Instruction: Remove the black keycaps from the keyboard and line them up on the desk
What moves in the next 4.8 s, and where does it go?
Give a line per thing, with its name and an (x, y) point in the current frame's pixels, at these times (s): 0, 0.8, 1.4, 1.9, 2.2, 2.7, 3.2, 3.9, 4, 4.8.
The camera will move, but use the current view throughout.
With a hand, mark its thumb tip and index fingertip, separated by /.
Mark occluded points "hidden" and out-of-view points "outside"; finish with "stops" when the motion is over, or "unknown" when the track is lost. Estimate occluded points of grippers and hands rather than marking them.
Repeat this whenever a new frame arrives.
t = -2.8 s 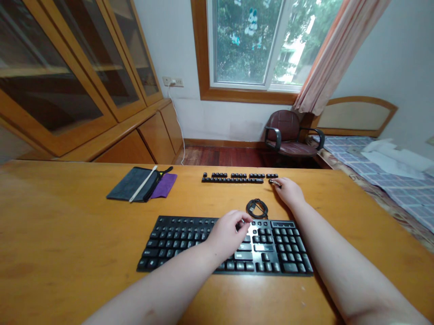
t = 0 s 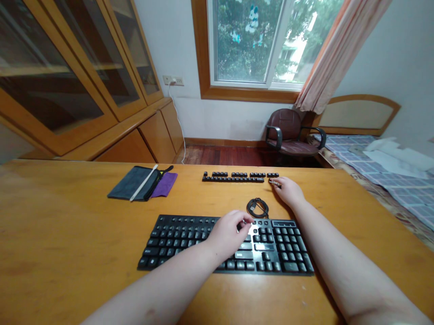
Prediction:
metal keycap puller: (277, 184) (284, 183) (276, 200) (259, 210) (259, 226) (279, 202) (272, 205) (271, 213) (271, 214) (270, 225)
black keycap: (262, 231) (262, 231) (262, 231) (259, 226) (256, 223) (253, 219) (246, 217) (243, 214) stops
left hand: (248, 226)/(253, 224) (253, 233)/(257, 226) (252, 242)/(254, 223) (245, 240)/(251, 220) (255, 244)/(253, 224) (255, 242)/(252, 219) (247, 221)/(250, 214) (244, 218)/(247, 212) (245, 218)/(248, 211) (244, 213)/(244, 209)
right hand: (274, 184)/(270, 181) (279, 181)/(278, 182) (258, 200)/(264, 213) (243, 215)/(254, 225) (242, 230)/(252, 237) (268, 196)/(264, 212) (257, 201)/(256, 209) (251, 213)/(249, 218) (250, 216)/(248, 220) (251, 223)/(248, 226)

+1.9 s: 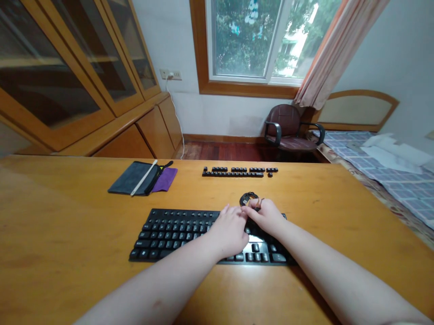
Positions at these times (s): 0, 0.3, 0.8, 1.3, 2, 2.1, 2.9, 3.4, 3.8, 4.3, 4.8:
metal keycap puller: (259, 203) (259, 218) (279, 195) (272, 198) (270, 206) (271, 207) (270, 217) (258, 212) (283, 185) (280, 183) (281, 180)
black keycap: (259, 219) (257, 216) (253, 211) (246, 209) (244, 207) (243, 207) (243, 206) (243, 203) (274, 177) (276, 180) (273, 181)
left hand: (245, 232)/(251, 213) (254, 235)/(252, 217) (255, 233)/(252, 212) (248, 214)/(250, 207) (245, 211)/(247, 205) (245, 211)/(248, 205) (244, 206)/(244, 203) (242, 204)/(240, 194) (244, 208)/(248, 203) (247, 210)/(251, 207) (247, 212)/(252, 209)
right hand: (243, 208)/(253, 218) (243, 223)/(252, 229) (268, 190)/(264, 205) (257, 195)/(256, 202) (251, 206)/(249, 211) (250, 209)/(248, 212) (251, 215)/(249, 218) (248, 212)/(243, 204) (272, 183)/(272, 177) (277, 182)/(278, 179) (276, 181)/(278, 178)

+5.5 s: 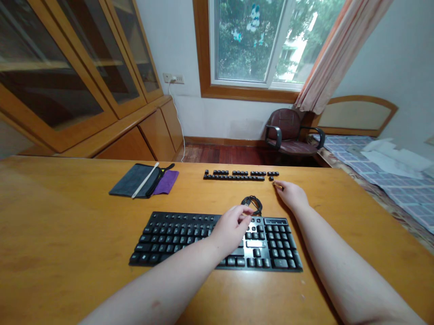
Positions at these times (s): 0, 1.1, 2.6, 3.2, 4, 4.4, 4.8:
metal keycap puller: (279, 185) (282, 185) (279, 183) (279, 183) (269, 209) (265, 222) (269, 221)
right hand: (277, 187)/(276, 183) (279, 185)/(280, 185) (277, 186)/(279, 177) (277, 186)/(278, 178) (257, 210)/(260, 222) (250, 225)/(262, 231) (256, 220)/(266, 229)

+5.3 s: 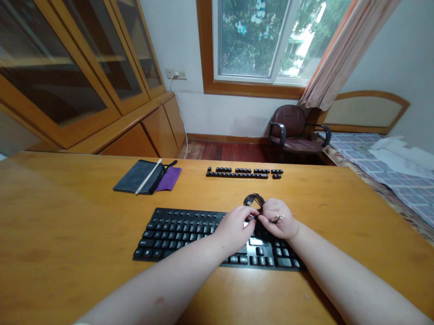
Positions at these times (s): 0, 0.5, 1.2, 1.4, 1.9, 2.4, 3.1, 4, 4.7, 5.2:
metal keycap puller: (275, 219) (284, 209) (281, 208) (280, 209) (281, 207) (277, 213) (277, 209) (280, 211) (266, 217) (294, 182)
black keycap: hidden (261, 217) (254, 214) (255, 215) (251, 211) (251, 212) (249, 211) (249, 208) (251, 208) (287, 180)
left hand: (253, 221)/(259, 217) (253, 222)/(259, 215) (255, 220)/(258, 210) (256, 221)/(260, 212) (252, 216)/(258, 209) (251, 214)/(257, 211) (251, 214)/(255, 208) (249, 210)/(252, 203) (252, 212)/(250, 202) (248, 208)/(251, 207)
right hand: (260, 217)/(270, 228) (270, 206)/(269, 218) (267, 207)/(262, 213) (265, 209)/(262, 216) (267, 208)/(261, 212) (260, 220)/(257, 216) (260, 213)/(257, 213) (264, 206)/(258, 212) (255, 215)/(251, 207) (289, 182)/(290, 180)

